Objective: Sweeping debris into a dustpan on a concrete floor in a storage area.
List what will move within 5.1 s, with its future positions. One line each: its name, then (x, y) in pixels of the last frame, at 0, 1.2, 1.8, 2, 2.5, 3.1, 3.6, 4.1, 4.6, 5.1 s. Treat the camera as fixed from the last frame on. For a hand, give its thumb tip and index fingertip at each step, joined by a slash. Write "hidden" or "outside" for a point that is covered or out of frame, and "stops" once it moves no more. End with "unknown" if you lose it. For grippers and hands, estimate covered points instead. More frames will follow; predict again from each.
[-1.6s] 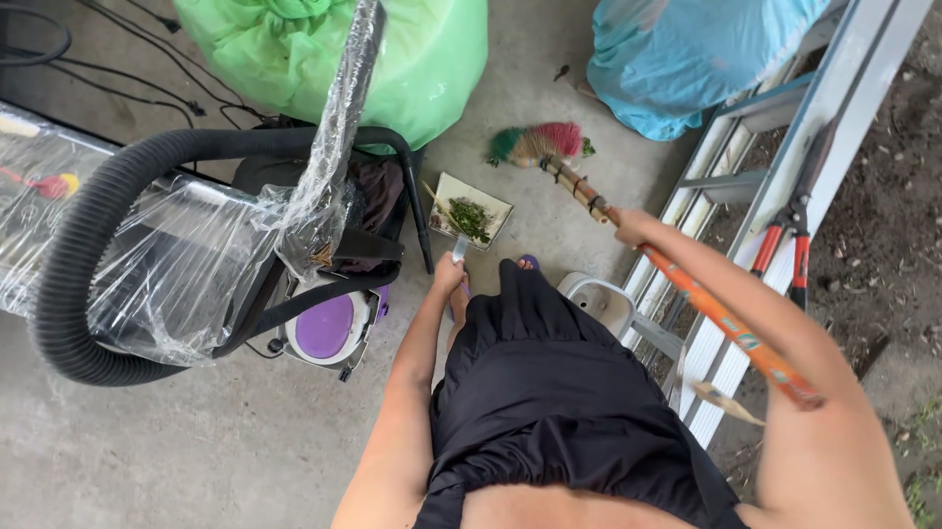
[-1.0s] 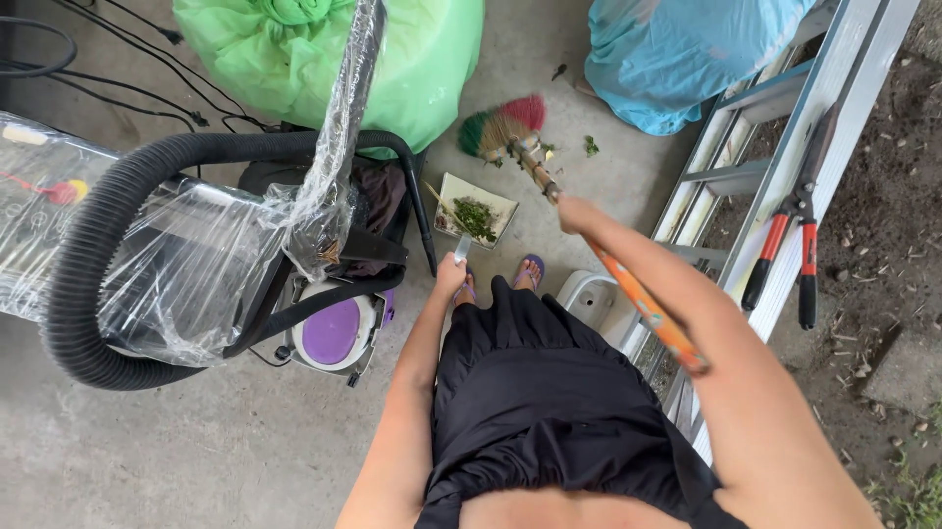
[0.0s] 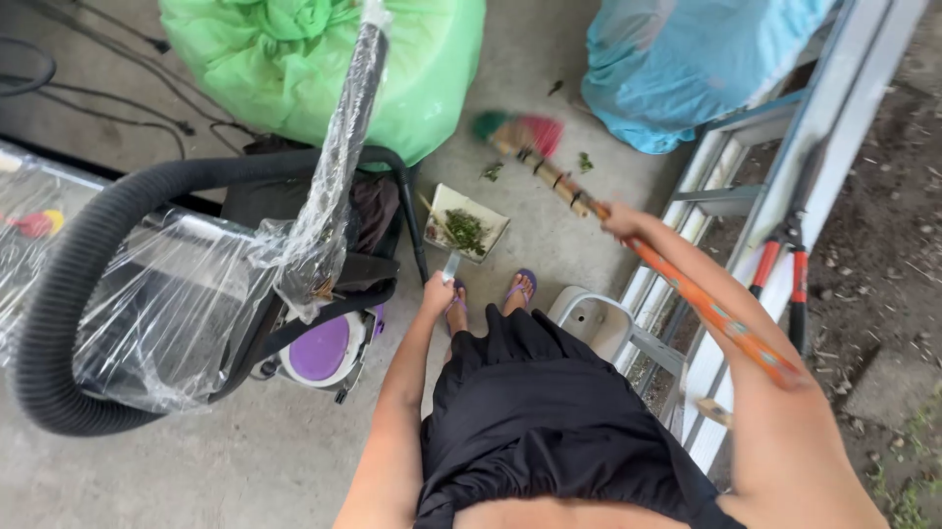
broom with orange handle and multicolored bristles: (603, 213) (632, 298) (573, 312) (613, 327) (569, 280) (607, 304) (558, 303) (621, 344) (616, 280) (572, 270)
white long-handled dustpan: (465, 225) (464, 229) (459, 237) (465, 233) (469, 233) (465, 234) (460, 247) stops
left hand: (458, 269)/(449, 269) (439, 268)/(428, 261) (447, 273)/(437, 270) (445, 274)/(435, 271) (450, 278)/(440, 273) (453, 276)/(443, 275) (454, 287)/(445, 288) stops
right hand: (602, 226)/(587, 206) (636, 329)/(625, 285) (577, 327)/(563, 293) (624, 357)/(609, 311) (571, 296)/(560, 270) (607, 328)/(602, 286) (565, 321)/(549, 292) (637, 377)/(624, 326) (625, 311)/(619, 268) (570, 284)/(563, 262)

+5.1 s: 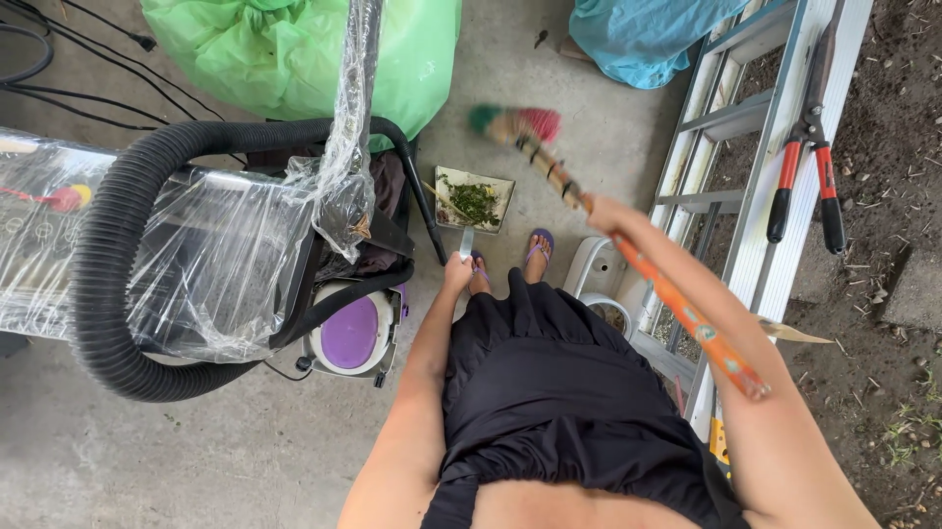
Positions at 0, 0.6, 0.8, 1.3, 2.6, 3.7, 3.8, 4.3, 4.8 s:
broom with orange handle and multicolored bristles: (589, 206) (566, 185) (533, 192) (551, 244) (648, 280) (707, 52) (709, 24) outside outside
white long-handled dustpan: (473, 201) (465, 202) (459, 201) (456, 211) (483, 188) outside outside outside outside
left hand: (475, 245)/(465, 249) (470, 250)/(468, 257) (467, 246)/(467, 255) (461, 242)/(459, 249) (475, 221)/(464, 219) (511, 21)/(496, 29) outside/(495, 4) outside outside
right hand: (590, 219)/(578, 200) (576, 202)/(559, 182) (537, 200)/(533, 185) (566, 261)/(551, 238) (660, 332)/(662, 277) (715, 89)/(712, 37) (719, 65)/(709, 18) outside outside

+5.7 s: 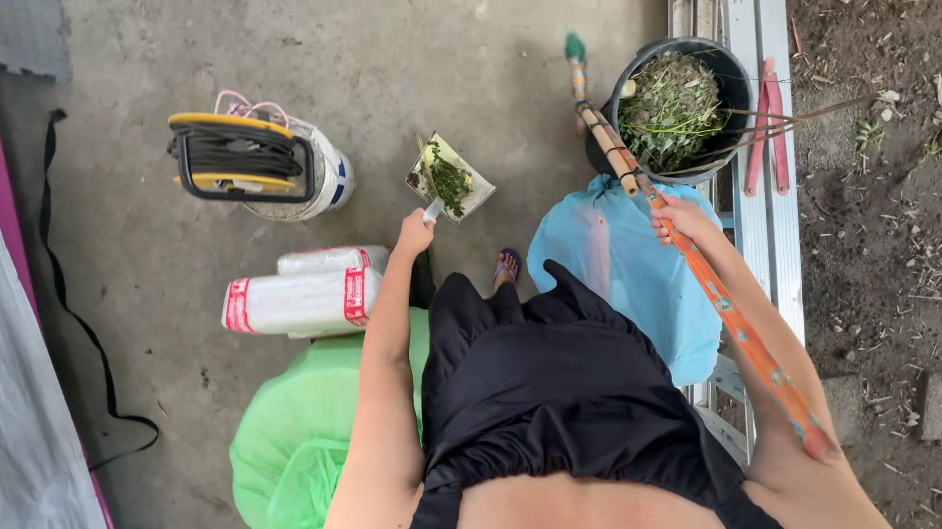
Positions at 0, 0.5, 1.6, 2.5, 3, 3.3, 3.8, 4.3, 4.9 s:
broom with orange handle and multicolored bristles: (652, 197) (545, 171) (547, 105) (521, 114) (640, 45) (585, 79) outside (561, 12) outside
white long-handled dustpan: (449, 179) (440, 132) (399, 104) (399, 108) (401, 85) (415, 63) (434, 31) (423, 18) (410, 19)
left hand: (436, 216)/(427, 216) (438, 168)/(428, 163) (399, 139)/(389, 141) (394, 146)/(385, 151) (395, 126)/(386, 128) (415, 96)/(405, 99) (428, 60)/(418, 64) (427, 49)/(418, 54) (417, 51)/(408, 58)
right hand: (652, 211)/(647, 192) (540, 179)/(542, 177) (551, 120)/(540, 111) (536, 127)/(508, 108) (633, 62)/(634, 59) (582, 91)/(578, 78) (609, 12)/outside (565, 23)/(550, 12) outside

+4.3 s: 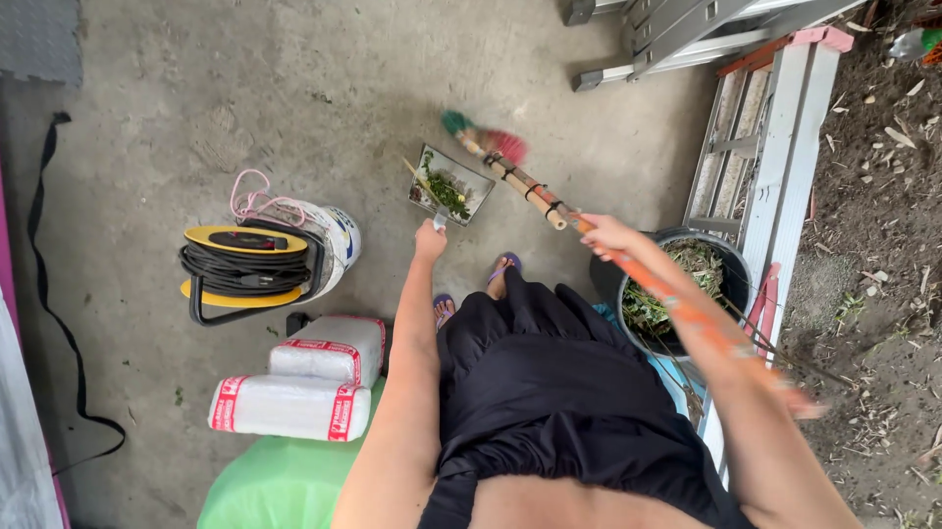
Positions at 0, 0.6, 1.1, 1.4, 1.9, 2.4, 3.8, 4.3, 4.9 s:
broom with orange handle and multicolored bristles: (581, 225) (582, 181) (596, 216) (622, 125) outside outside outside outside outside
white long-handled dustpan: (449, 187) (436, 186) (422, 180) (415, 135) (446, 14) outside outside outside outside
left hand: (447, 218)/(437, 218) (437, 219)/(427, 221) (416, 204)/(407, 204) (408, 164)/(397, 164) (437, 51)/(426, 58) outside/(424, 0) outside outside (442, 3)/(431, 12)
right hand: (582, 242)/(572, 214) (579, 197)/(572, 173) (607, 246)/(593, 206) (618, 148)/(620, 113) outside outside outside outside outside

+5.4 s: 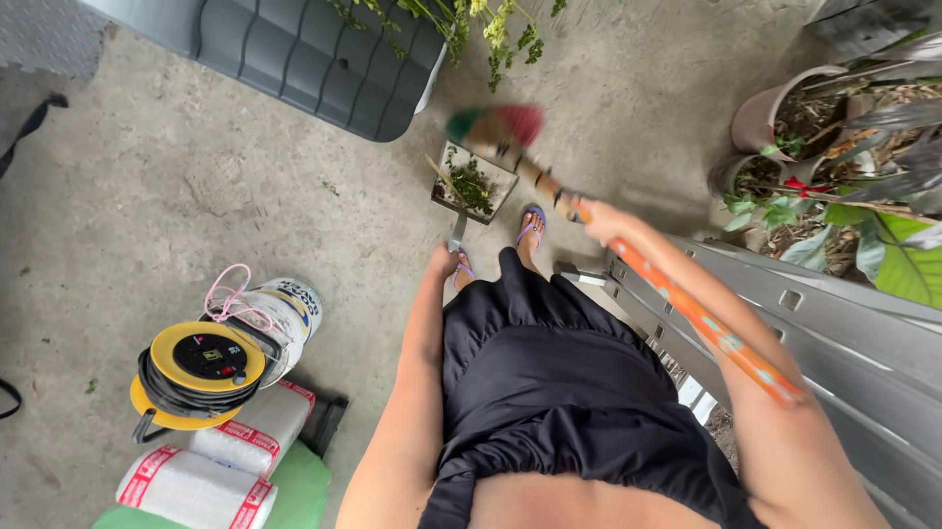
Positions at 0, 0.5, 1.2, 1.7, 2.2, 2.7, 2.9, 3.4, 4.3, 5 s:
broom with orange handle and multicolored bristles: (583, 212) (641, 223) (615, 318) (584, 300) (635, 295) (558, 300) (585, 320) (566, 207) (549, 178) (486, 194)
white long-handled dustpan: (473, 185) (473, 189) (468, 199) (475, 203) (478, 203) (463, 205) (462, 204) (434, 213) (400, 225) (382, 224)
left hand: (464, 243)/(456, 240) (458, 242)/(444, 234) (448, 245)/(440, 235) (457, 246)/(450, 236) (445, 238)/(438, 226) (450, 241)/(438, 227) (441, 243)/(430, 228) (414, 270)/(407, 270) (396, 275)/(390, 277) (388, 274)/(382, 275)
right hand: (588, 229)/(570, 202) (641, 250)/(643, 208) (615, 344)/(609, 301) (577, 313)/(574, 297) (633, 319)/(634, 280) (556, 318)/(551, 286) (588, 343)/(578, 303) (562, 223)/(557, 194) (544, 197)/(539, 168) (490, 209)/(470, 184)

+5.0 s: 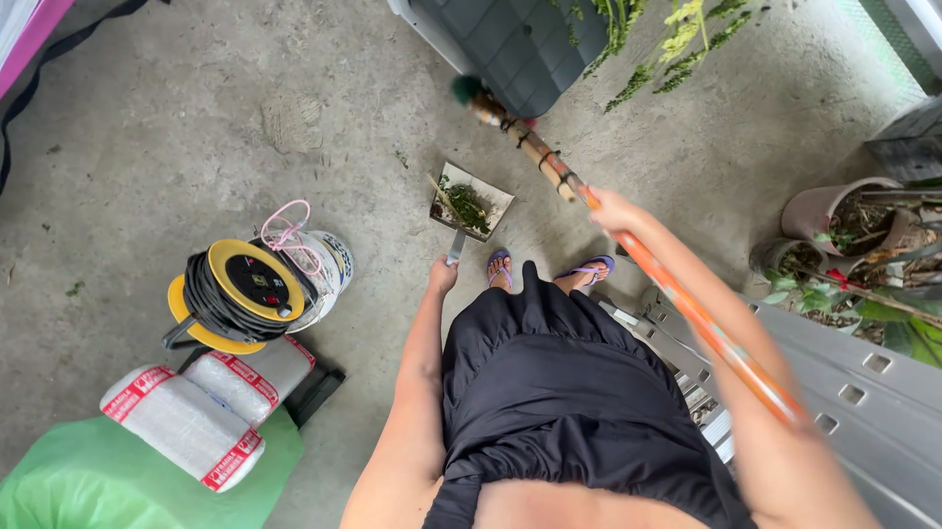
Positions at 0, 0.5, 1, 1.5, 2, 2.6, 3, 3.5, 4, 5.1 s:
broom with orange handle and multicolored bristles: (592, 200) (624, 265) (614, 270) (729, 282) (756, 310) (905, 264) outside outside outside (938, 16)
white long-handled dustpan: (471, 203) (469, 210) (505, 205) (565, 201) (645, 176) (730, 111) (746, 83) (762, 31) (759, 11) (753, 13)
left hand: (462, 252)/(454, 252) (467, 254)/(458, 254) (495, 248)/(485, 243) (540, 235)/(529, 229) (617, 202)/(606, 197) (693, 140)/(680, 132) (710, 112)/(697, 107) (734, 75)/(718, 78) (740, 56)/(725, 58) (731, 50)/(713, 52)
right hand: (593, 215)/(577, 187) (643, 291)/(623, 252) (607, 282)/(598, 263) (717, 297)/(730, 264) (752, 325)/(754, 298) (893, 262)/(892, 261) outside outside outside (941, 31)/(928, 4)

